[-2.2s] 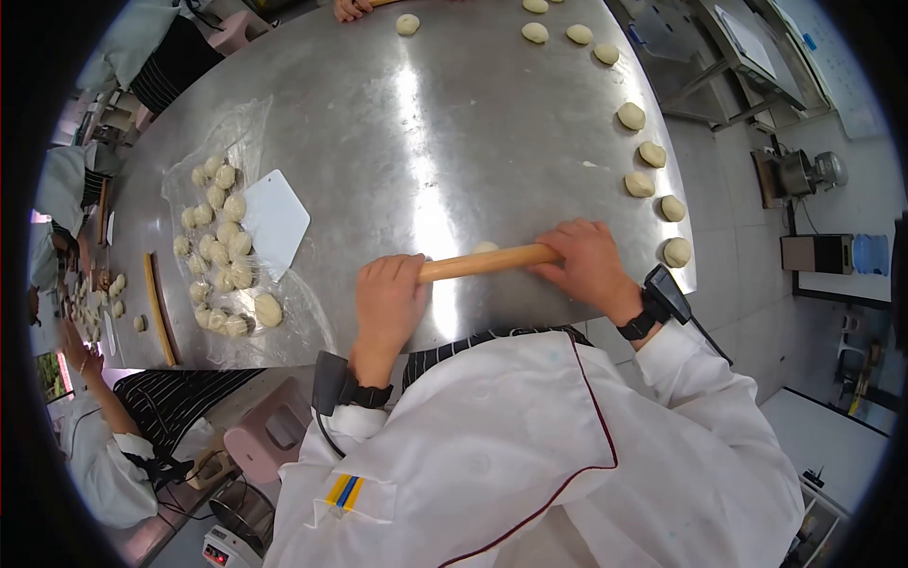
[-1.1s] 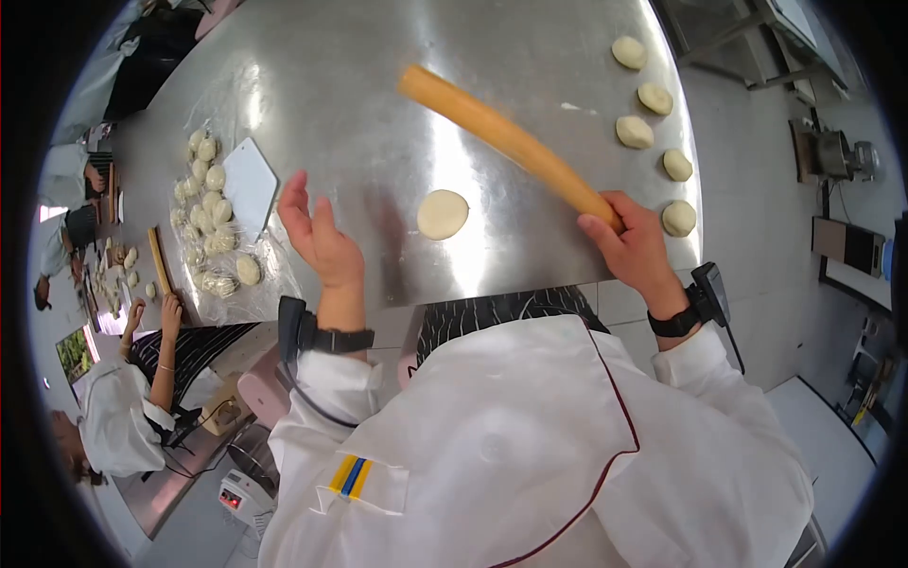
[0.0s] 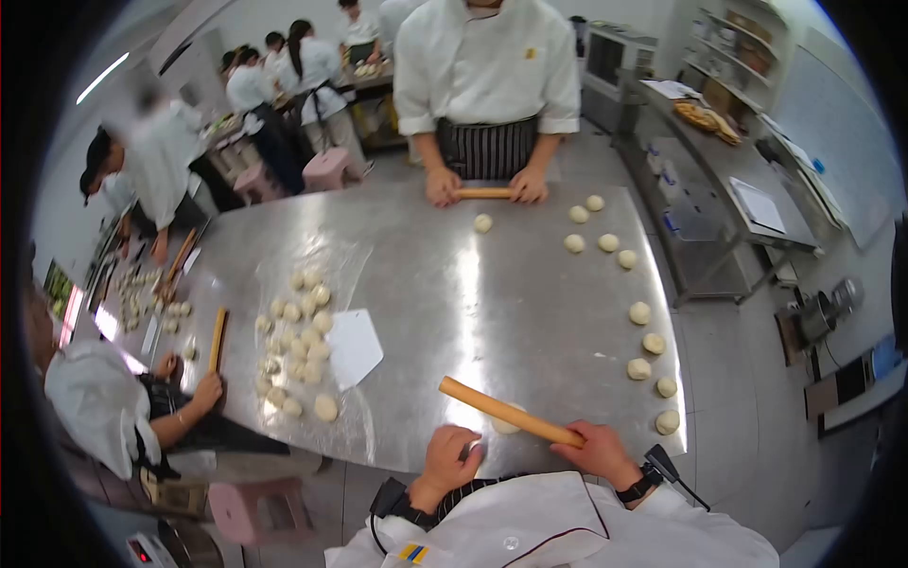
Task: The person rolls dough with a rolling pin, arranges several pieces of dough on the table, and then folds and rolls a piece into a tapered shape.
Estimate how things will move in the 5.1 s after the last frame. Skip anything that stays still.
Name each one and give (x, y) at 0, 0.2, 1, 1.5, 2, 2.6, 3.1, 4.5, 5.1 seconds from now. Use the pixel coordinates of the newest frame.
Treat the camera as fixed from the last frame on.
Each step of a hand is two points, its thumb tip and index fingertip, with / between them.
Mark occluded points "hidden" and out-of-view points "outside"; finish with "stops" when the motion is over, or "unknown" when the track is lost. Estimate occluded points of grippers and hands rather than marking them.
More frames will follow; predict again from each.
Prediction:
wooden rolling pin: (516, 417) (523, 408) (550, 404) (555, 397) (552, 393) (526, 390) (504, 422) (510, 381) (513, 407)
piece of pale dough: (506, 422) (506, 422) (506, 422) (506, 422) (506, 422) (506, 422) hidden (506, 399) (510, 397)
left hand: (477, 444)/(476, 437) (486, 452)/(485, 454) (529, 458)/(527, 452) (533, 461)/(529, 460) (525, 456)/(525, 447) (514, 435)/(514, 421) (491, 422)/(492, 408) (480, 357)/(463, 333) (477, 421)/(473, 398)
right hand: (553, 448)/(566, 431) (554, 445)/(565, 430) (574, 445)/(585, 433) (578, 443)/(591, 432) (578, 435)/(586, 426) (570, 426)/(576, 412) (558, 440)/(565, 427) (533, 350)/(546, 329) (538, 415)/(552, 390)

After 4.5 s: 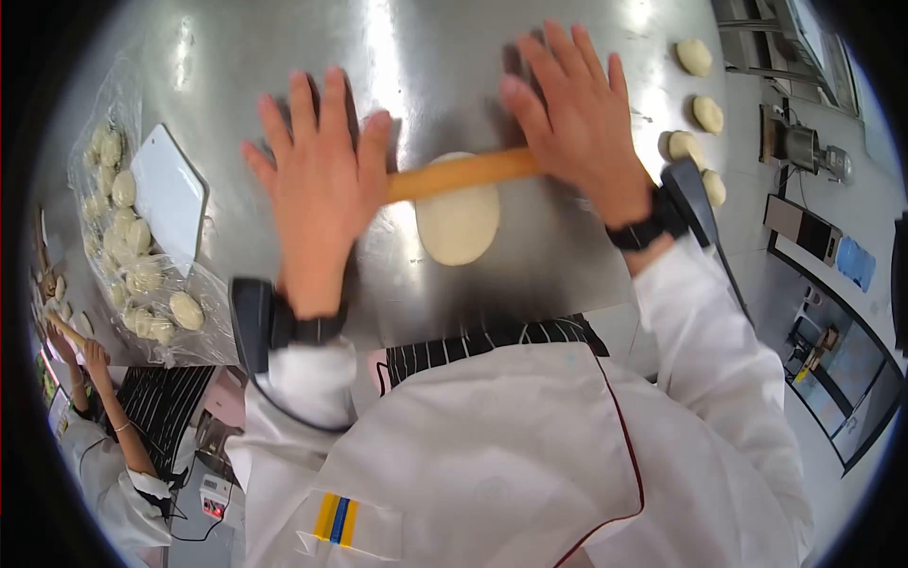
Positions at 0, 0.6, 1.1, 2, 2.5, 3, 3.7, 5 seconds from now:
wooden rolling pin: (461, 172) (475, 237) (471, 121) (462, 111) (458, 78) stops
piece of pale dough: (457, 210) (465, 212) (459, 198) (459, 189) (469, 194) (473, 211) (466, 192) (465, 202)
left hand: (382, 121)/(335, 77) (406, 260)/(387, 217) (365, 73)/(338, 52) (376, 33)/(344, 8) (452, 174)/(453, 137) (437, 175)/(432, 167) (440, 263)/(453, 247) (475, 344)/(465, 283)
right hand: (506, 92)/(531, 47) (524, 236)/(550, 183) (518, 36)/outside (516, 15)/outside (483, 152)/(487, 109) (500, 175)/(487, 159) (515, 249)/(500, 236) (523, 332)/(503, 304)

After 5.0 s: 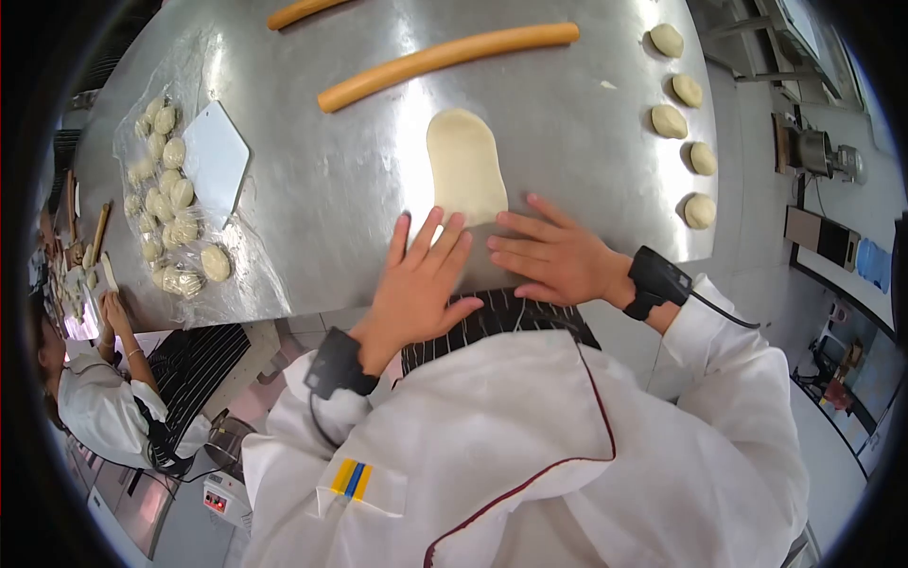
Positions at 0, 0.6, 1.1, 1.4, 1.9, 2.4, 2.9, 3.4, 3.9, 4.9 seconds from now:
piece of pale dough: (465, 168) (470, 176) (473, 170) (473, 175) (469, 177) (469, 179) (464, 159) (470, 174) (471, 187) (475, 224)
left hand: (474, 301)/(466, 239) (446, 123)/(445, 112) (443, 183)/(454, 149) (437, 175)/(457, 140) (430, 179)/(452, 143) (431, 197)/(446, 158) (449, 213)/(467, 175) (459, 233)/(475, 195) (454, 240)/(471, 209) (451, 248)/(456, 215)
right hand: (520, 287)/(499, 256) (472, 124)/(466, 110) (490, 163)/(476, 136) (488, 155)/(472, 141) (488, 155)/(476, 146) (497, 164)/(487, 153) (481, 191)/(469, 180) (489, 213)/(477, 203) (499, 220)/(490, 212) (506, 241)/(491, 219)

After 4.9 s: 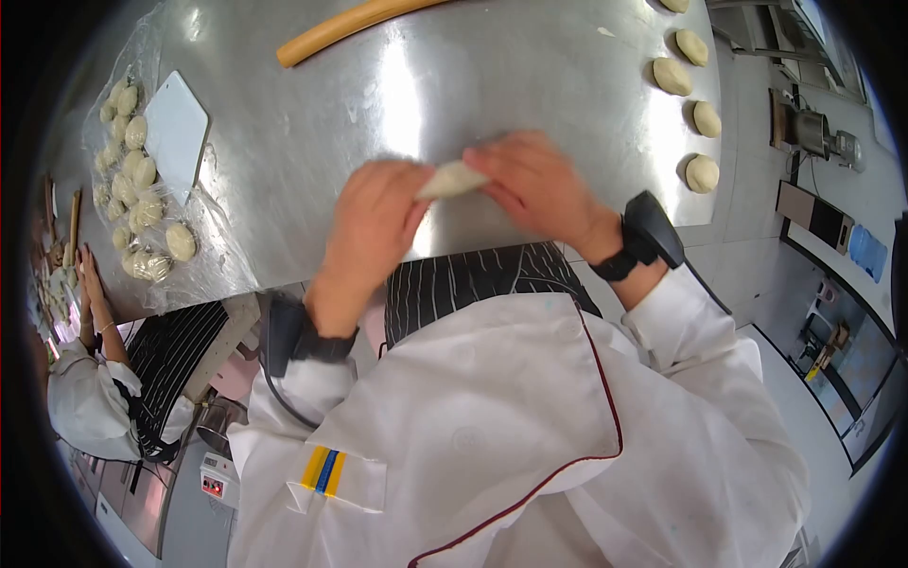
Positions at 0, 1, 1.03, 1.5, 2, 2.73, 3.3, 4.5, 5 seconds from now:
piece of pale dough: (453, 179) (448, 163) (451, 177) (448, 163) (449, 164) (444, 185) (440, 160) (446, 190) (443, 163)
left hand: (425, 205)/(429, 169) (461, 211)/(404, 109) (465, 224)/(405, 122) (448, 230)/(400, 147) (475, 223)/(408, 97) (463, 236)/(382, 116) (443, 193)/(421, 129) (463, 246)/(375, 129) (406, 183)/(398, 163)
right hand: (488, 197)/(469, 172) (442, 210)/(475, 101) (447, 222)/(477, 112) (465, 225)/(480, 138) (425, 190)/(463, 87) (445, 218)/(473, 104) (454, 189)/(446, 126) (454, 232)/(493, 115) (478, 183)/(472, 132)

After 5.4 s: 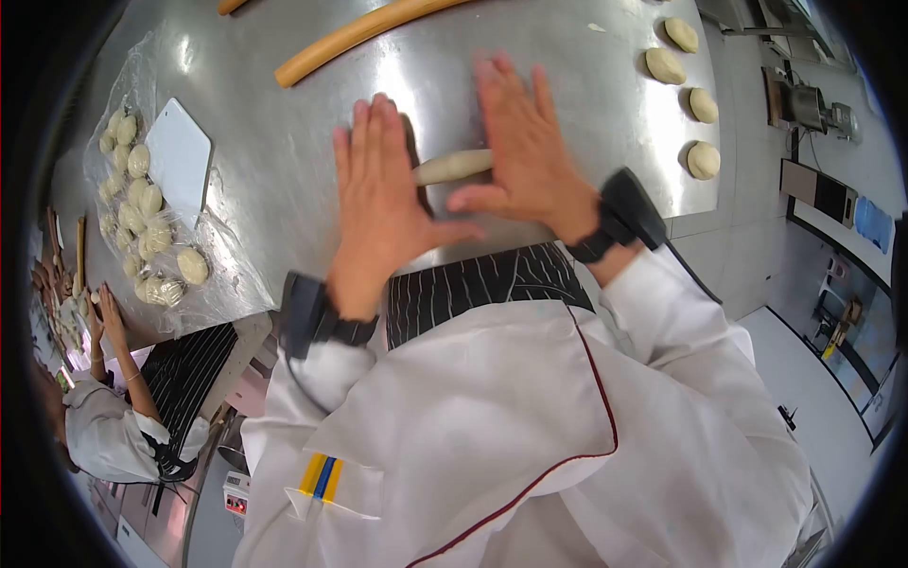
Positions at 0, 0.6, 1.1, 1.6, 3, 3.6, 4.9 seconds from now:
wooden rolling pin: (386, 18) (386, 18) (386, 18) (386, 18) outside outside (464, 11)
piece of pale dough: (454, 166) (450, 165) (389, 172) (192, 95) (238, 51) stops
piece of pale dough: (664, 65) (664, 65) (664, 65) (664, 65) (664, 65) (486, 128) (455, 101)
left hand: (471, 227)/(391, 110) (460, 196)/(394, 100) (374, 209)/(346, 167) (211, 112)/(196, 92) (352, 69)/(322, 22) (538, 127)/(490, 37) (381, 70)/(388, 29)
right hand: (443, 202)/(483, 71) (452, 201)/(473, 78) (409, 162)/(397, 142) (200, 79)/(193, 72) (428, 47)/outside (640, 37)/(657, 16) (527, 56)/(532, 16)

